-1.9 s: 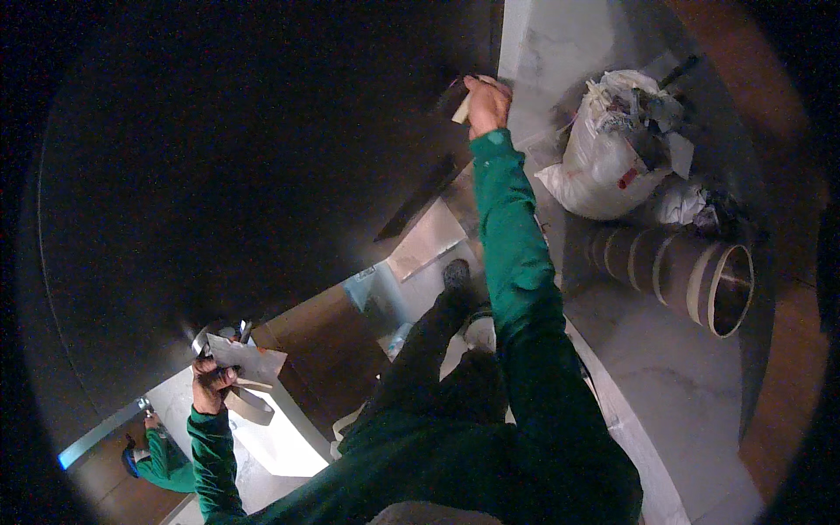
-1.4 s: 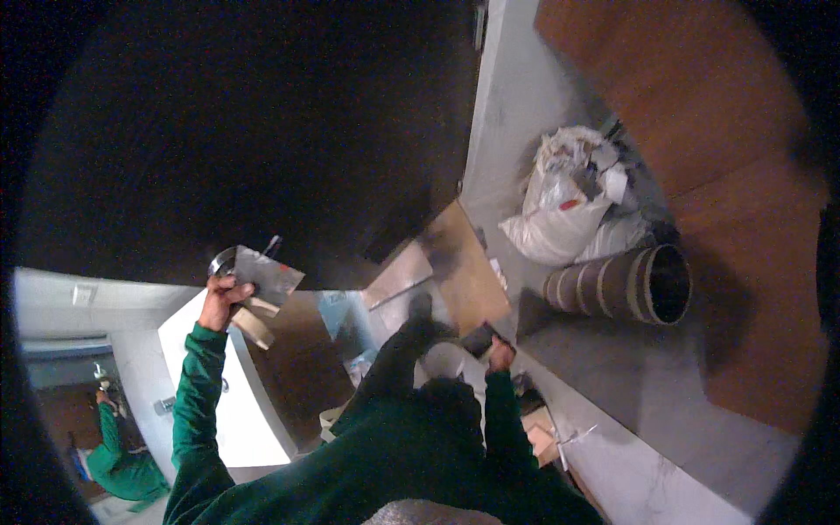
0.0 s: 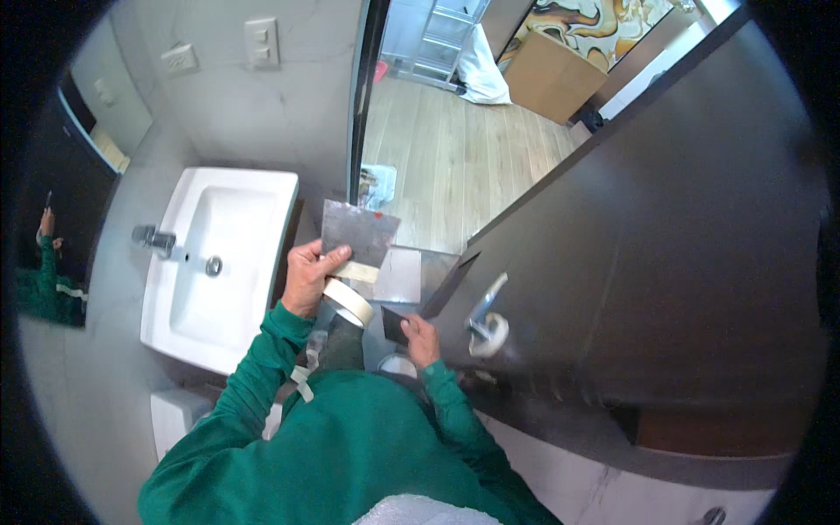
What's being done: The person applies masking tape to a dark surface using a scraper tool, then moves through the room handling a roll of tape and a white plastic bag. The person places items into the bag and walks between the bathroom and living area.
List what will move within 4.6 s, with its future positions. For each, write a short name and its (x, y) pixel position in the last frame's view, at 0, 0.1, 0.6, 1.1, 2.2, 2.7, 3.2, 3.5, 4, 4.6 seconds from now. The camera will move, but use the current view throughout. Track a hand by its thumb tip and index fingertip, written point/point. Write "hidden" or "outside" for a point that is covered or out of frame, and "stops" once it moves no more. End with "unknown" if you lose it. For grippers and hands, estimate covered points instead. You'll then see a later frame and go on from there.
silver metal scraper with red stain: (357, 240) (375, 215) (442, 85) (455, 65) (505, 20) (513, 13) (525, 12) (523, 9) (524, 7) (535, 12)
dark metal scraper: (396, 327) (400, 315) (477, 157) (495, 84) (521, 30) (539, 23) (536, 22) (536, 19) (534, 17) (541, 19)
roll of masking tape: (348, 303) (361, 271) (421, 123) (460, 90) (510, 32) (520, 24) (530, 20) (528, 17) (531, 14) hidden
left hand: (344, 247)/(348, 250) (364, 225)/(368, 225) (432, 90)/(434, 93) (453, 66)/(452, 71) (509, 23)/(507, 25) (515, 15)/(514, 18) (526, 14)/(526, 15) (526, 11)/(525, 13) (529, 9)/(526, 8) (539, 15)/(536, 13)
right hand: (405, 322)/(405, 316) (413, 309)/(412, 304) (495, 157)/(492, 154) (511, 84)/(508, 83) (521, 31)/(518, 31) (548, 24)/(543, 23) (542, 22)/(539, 21) stops

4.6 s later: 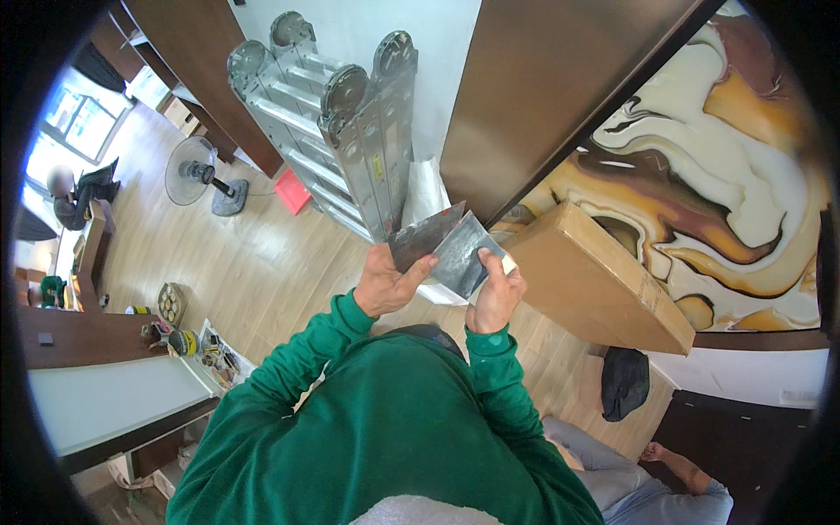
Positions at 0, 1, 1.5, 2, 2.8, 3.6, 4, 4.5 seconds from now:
silver metal scraper with red stain: (425, 239) (427, 213) (431, 212) (413, 203) (365, 229) (377, 230) (372, 230) (370, 225)
dark metal scraper: (469, 257) (503, 234) (481, 244) (454, 192) (439, 185) (436, 178) (439, 205) (439, 176)
roll of masking tape: hidden (439, 266) (436, 260) (412, 242) (365, 256) (372, 257) (368, 255) (367, 250)
left hand: (433, 261)/(435, 242) (430, 219)/(432, 212) (439, 220)/(437, 212) (418, 213)/(416, 213) (371, 238)/(372, 236) (379, 235)/(381, 237) (375, 234)/(377, 236) (373, 230)/(376, 231)
right hand: (488, 252)/(486, 248) (523, 236)/(517, 221) (493, 244)/(491, 232) (462, 204)/(460, 189) (443, 176)/(447, 180) (437, 170)/(448, 173) (442, 194)/(450, 194) (439, 168)/(447, 168)

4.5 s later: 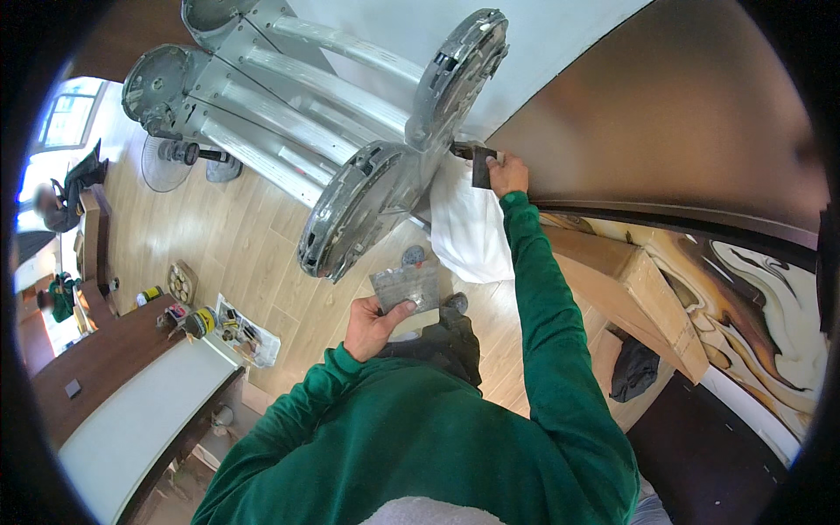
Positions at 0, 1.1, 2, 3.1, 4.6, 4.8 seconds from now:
silver metal scraper with red stain: (406, 295) (407, 302) (558, 425) outside outside outside
dark metal scraper: (486, 168) (471, 165) (557, 432) hidden hidden hidden
roll of masking tape: (404, 335) (400, 339) (521, 443) outside (545, 512) (535, 508)
left hand: (410, 307)/(413, 301) (409, 312)/(412, 304) (545, 434)/(551, 427) outside (542, 514)/(541, 512) (538, 510)/(537, 506)
right hand: (488, 160)/(496, 156) (479, 164)/(487, 165) (554, 443)/(557, 437) outside outside outside

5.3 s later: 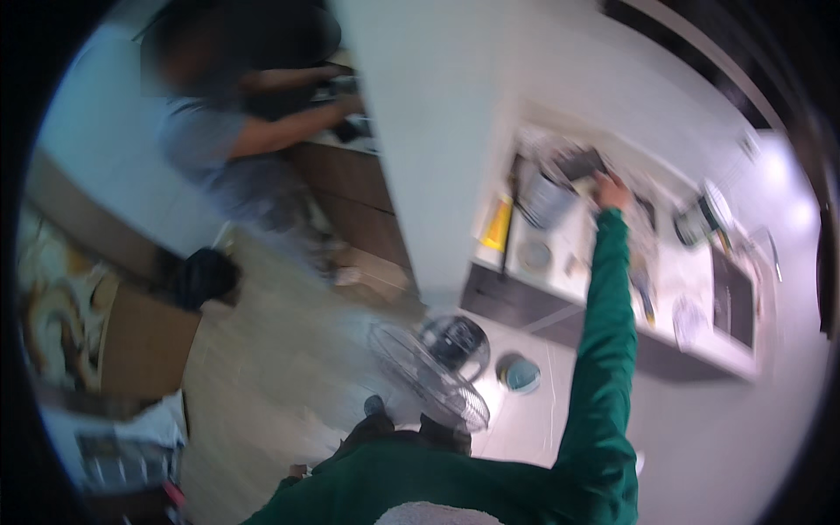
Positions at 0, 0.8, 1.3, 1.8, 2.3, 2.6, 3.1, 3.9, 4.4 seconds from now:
silver metal scraper with red stain: (580, 165) (507, 183) hidden hidden hidden hidden hidden hidden hidden
roll of masking tape: (289, 402) (305, 468) (194, 419) (140, 428) (137, 476) (137, 499) outside hidden outside
loose strip of masking tape: hidden (347, 463) (347, 463) (347, 463) (347, 463) (312, 507) outside outside outside
left hand: (316, 468)/(314, 461) (294, 460)/(295, 464) (187, 420)/(191, 417) (163, 449)/(167, 447) (238, 454)/(246, 450) (231, 491)/(233, 487) outside outside outside
right hand: (590, 183)/(598, 172) (503, 222)/(511, 205) (181, 394)/(178, 385) (138, 425)/(143, 426) (135, 475)/(139, 475) (136, 498)/(139, 497) outside unknown

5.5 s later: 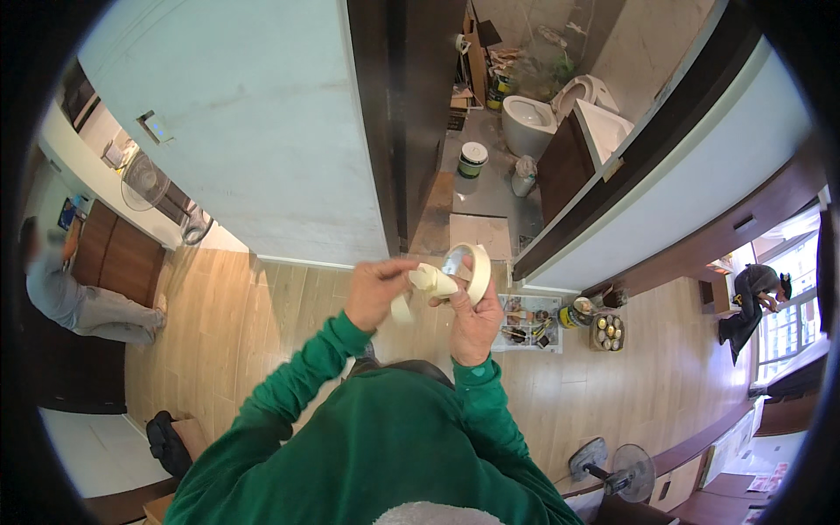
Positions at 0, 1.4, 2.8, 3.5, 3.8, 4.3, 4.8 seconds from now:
roll of masking tape: (467, 273) (437, 259) (454, 297) (468, 325) (517, 376) (523, 369) (540, 355)
loose strip of masking tape: (428, 281) (398, 267) hidden (386, 339) (352, 327) hidden hidden
left hand: (421, 271)/(427, 267) (379, 267)/(381, 255) (396, 304)/(422, 308) (396, 318)/(398, 328) (363, 327)/(362, 325) (317, 341)/(314, 348) (378, 278)/(377, 279)
right hand: (451, 287)/(463, 260) (410, 273)/(430, 246) (415, 312)/(438, 299) (458, 329)/(462, 316) (522, 367)/(514, 364) (530, 360)/(524, 359) (549, 345)/(541, 347)

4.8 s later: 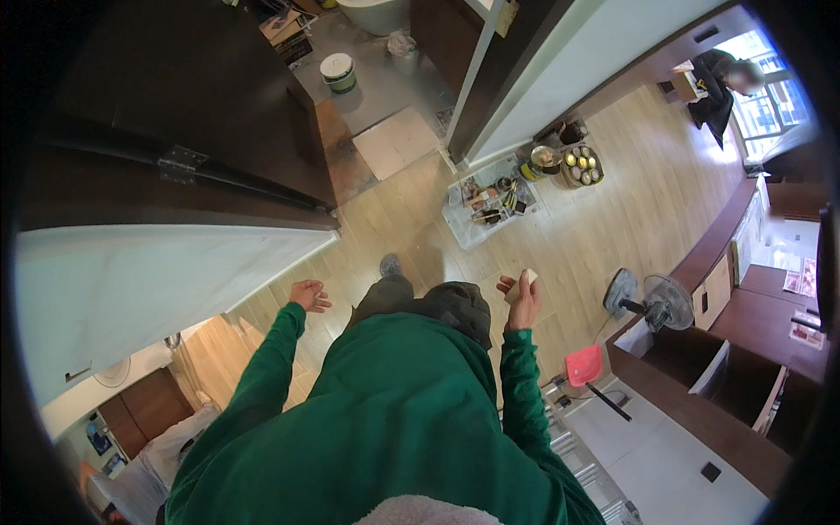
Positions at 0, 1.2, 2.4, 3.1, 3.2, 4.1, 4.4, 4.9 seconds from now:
roll of masking tape: (521, 285) (531, 228) (346, 191) (290, 134) (297, 105) (304, 35) (294, 3) outside
loose strip of masking tape: hidden hidden hidden (278, 128) (283, 103) outside outside outside
left hand: (321, 286)/(321, 285) (376, 317)/(374, 319) (359, 202)/(350, 173) (283, 115)/(268, 104) (286, 89)/(270, 84) (294, 34)/(301, 32) (287, 5)/(290, 4) outside
right hand: (525, 273)/(519, 271) (533, 216)/(527, 228) (341, 169)/(347, 187) (283, 124)/(278, 133) (290, 102)/(285, 110) outside outside outside

